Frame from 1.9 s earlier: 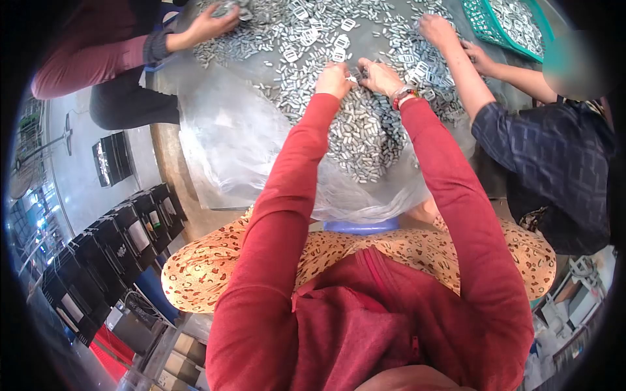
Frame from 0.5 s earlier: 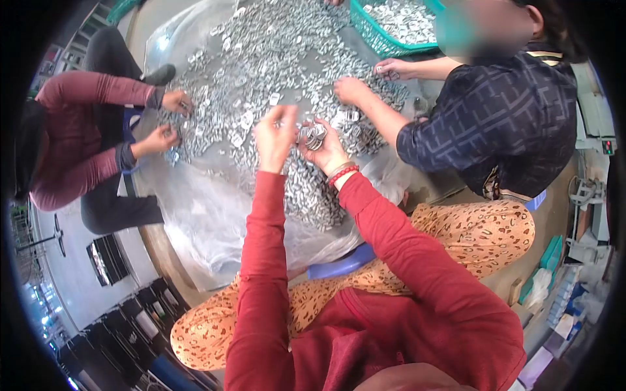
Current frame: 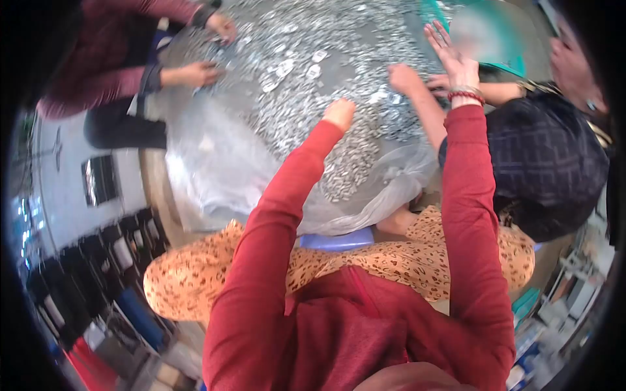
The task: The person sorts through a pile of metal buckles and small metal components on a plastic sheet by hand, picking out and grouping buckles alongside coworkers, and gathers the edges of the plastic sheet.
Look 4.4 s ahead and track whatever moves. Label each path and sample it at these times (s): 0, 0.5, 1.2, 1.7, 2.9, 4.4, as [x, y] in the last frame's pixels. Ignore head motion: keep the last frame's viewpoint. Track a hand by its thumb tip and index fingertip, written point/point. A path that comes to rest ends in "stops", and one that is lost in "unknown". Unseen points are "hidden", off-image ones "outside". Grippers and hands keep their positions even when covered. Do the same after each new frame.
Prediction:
bunch of silver metal buckles: hidden hidden hidden [305, 121] [289, 141] [291, 154]
left hand: [349, 118]/[347, 112] [274, 84]/[258, 85] [278, 55]/[284, 44] [295, 121]/[312, 105] [293, 132]/[289, 133] [293, 140]/[290, 144]
right hand: [465, 32]/[448, 24] [318, 70]/[320, 35] [320, 66]/[302, 47] [328, 129]/[316, 109] [336, 126]/[330, 126] [356, 121]/[358, 123]

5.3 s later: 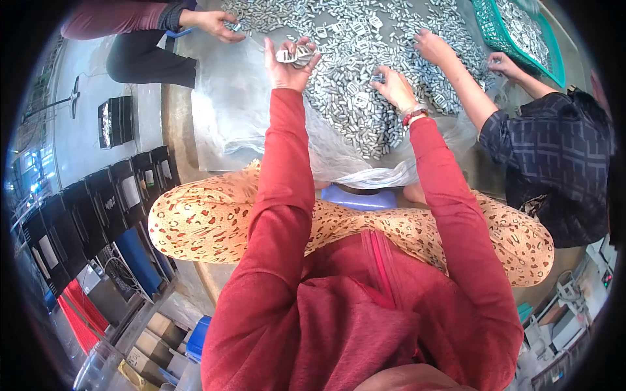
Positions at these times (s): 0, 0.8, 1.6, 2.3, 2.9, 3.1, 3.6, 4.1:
bunch of silver metal buckles: [294, 56] [310, 59] [326, 63] hidden hidden hidden hidden hidden
bunch of silver metal buckles: hidden hidden [404, 64] [402, 70] [401, 68] [395, 79] hidden hidden
left hand: [272, 40]/[291, 51] [302, 42]/[310, 51] [337, 60]/[334, 59] [327, 40]/[321, 41] [342, 51]/[337, 43] [387, 80]/[392, 58] [323, 23]/[321, 16] [311, 68]/[305, 60]
right hand: [373, 84]/[377, 71] [366, 98]/[363, 89] [393, 54]/[394, 49] [403, 56]/[395, 47] [413, 54]/[395, 49] [408, 59]/[386, 51] [541, 28]/[527, 10] [344, 44]/[349, 32]

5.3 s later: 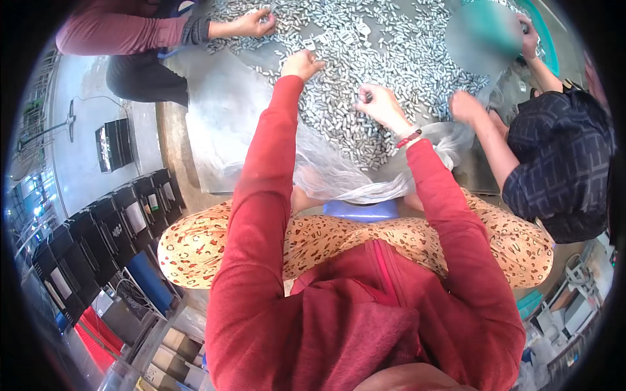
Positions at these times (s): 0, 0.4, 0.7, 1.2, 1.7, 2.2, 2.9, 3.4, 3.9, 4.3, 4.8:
bunch of silver metal buckles: hidden [307, 46] [327, 38] [321, 46] [334, 42] [347, 39] hidden hidden hidden [303, 50] [308, 49]
bunch of silver metal buckles: [367, 97] [399, 84] [401, 81] [405, 76] [408, 72] [429, 76] hidden hidden hidden hidden hidden
left hand: [320, 65]/[311, 61] [306, 37]/[311, 29] [332, 38]/[322, 31] [321, 47]/[327, 34] [373, 95]/[364, 90] [345, 42]/[350, 23] [298, 72]/[289, 69] [343, 62]/[344, 61] [335, 51]/[331, 50] [296, 31]/[304, 42] [366, 65]/[361, 62]
right hand: [359, 105]/[366, 101] [395, 73]/[393, 74] [378, 26]/[384, 28] [347, 58]/[347, 47] [403, 69]/[402, 68] [427, 65]/[421, 59] [364, 76]/[358, 64] [360, 95]/[347, 86] [375, 64]/[368, 48] [377, 81]/[378, 76] [384, 55]/[381, 48]

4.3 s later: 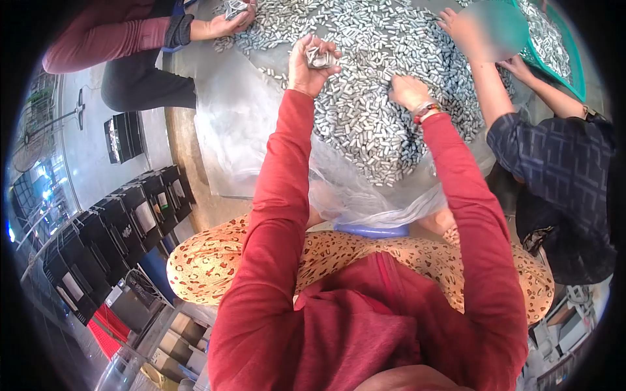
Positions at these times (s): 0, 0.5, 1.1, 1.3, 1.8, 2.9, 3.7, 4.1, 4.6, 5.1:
bunch of silver metal buckles: [319, 59] [325, 56] [330, 54] [331, 54] hidden hidden hidden hidden hidden hidden
bunch of silver metal buckles: hidden hidden hidden hidden [423, 71] [411, 121] [543, 31] hidden hidden hidden
pile of small grey metal pellets: [372, 83] [372, 83] [372, 83] [372, 83] [372, 83] [372, 83] [372, 83] [372, 83] [369, 36] [372, 37]
left hand: [311, 37]/[320, 50] [387, 73]/[382, 68] [350, 87]/[351, 79] [336, 63]/[332, 56] [326, 32]/[317, 28] [306, 42]/[304, 36] [406, 28]/outside [413, 141]/[420, 135] [344, 36]/[340, 10] [351, 48]/[349, 27]
right hand: [398, 92]/[399, 86] [409, 67]/[405, 58] [352, 33]/[345, 28] [373, 68]/[371, 62] [423, 69]/[430, 46] [419, 102]/[397, 75] [554, 43]/[536, 21] [514, 9]/outside [382, 13]/outside [364, 40]/[357, 19]

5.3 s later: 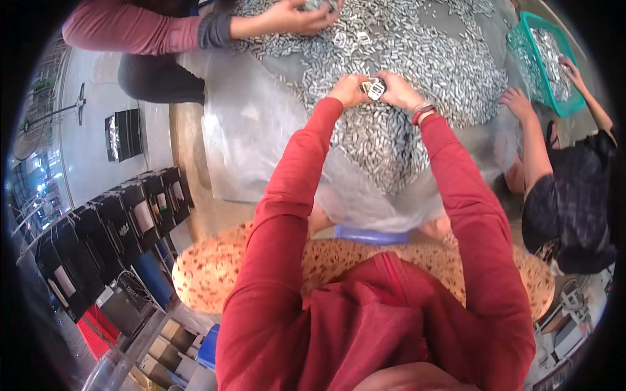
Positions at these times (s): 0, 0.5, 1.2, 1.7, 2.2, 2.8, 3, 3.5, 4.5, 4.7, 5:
bunch of silver metal buckles: [373, 89] [399, 119] hidden hidden [450, 128] [421, 125] [456, 98] hidden hidden hidden hidden
pile of small grey metal pellets: [386, 83] [386, 83] [386, 83] [386, 83] [386, 83] [386, 83] [386, 83] [386, 83] [394, 93] [393, 95] [392, 98]
left hand: [368, 100]/[368, 85] [381, 114]/[383, 105] [386, 104]/[380, 98] [382, 71]/[386, 70] [393, 91]/[387, 81] [420, 105]/[418, 90] [455, 112]/[463, 76] [264, 61]/[234, 50] [382, 73]/[401, 55] [378, 33]/[384, 15] [373, 169]/[377, 170]
right hand: [375, 94]/[374, 77] [415, 125]/[402, 107] [418, 124]/[427, 110] [423, 117]/[424, 112] [457, 115]/[450, 113] [445, 107]/[418, 97] [470, 94]/[450, 78] [512, 84]/[486, 79] [420, 79]/[414, 49] [432, 42]/[426, 16] [405, 162]/[391, 140]

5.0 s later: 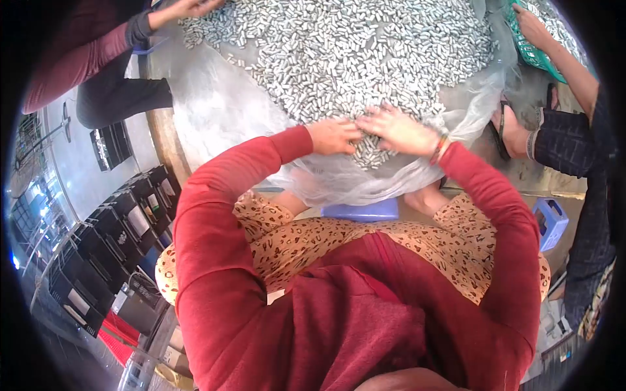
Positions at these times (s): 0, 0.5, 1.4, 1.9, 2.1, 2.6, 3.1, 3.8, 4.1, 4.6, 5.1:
bunch of silver metal buckles: hidden hidden hidden [413, 83] [425, 89] hidden hidden hidden [384, 75] [286, 66] hidden
pile of small grey metal pellets: [357, 64] [356, 51] [362, 79] [358, 68] [358, 68] [358, 68] [358, 68] [358, 68] [358, 68] [360, 14] [348, 46]
left hand: [347, 143]/[352, 143] [339, 32]/[345, 22] [331, 84]/[333, 69] [365, 88]/[360, 73] [355, 81]/[364, 58] [407, 152]/[405, 148] [340, 34]/[340, 21] [347, 29]/[345, 30] [379, 50]/[395, 54] [284, 49]/[286, 44] [305, 103]/[268, 95]
right hand: [383, 132]/[363, 109] [409, 50]/[401, 30] [378, 102]/[368, 79] [415, 88]/[412, 74] [431, 90]/[433, 60] [425, 85]/[424, 61] [419, 64]/[417, 53] [407, 78]/[400, 65] [439, 39]/[438, 27] outside [373, 81]/[358, 58]

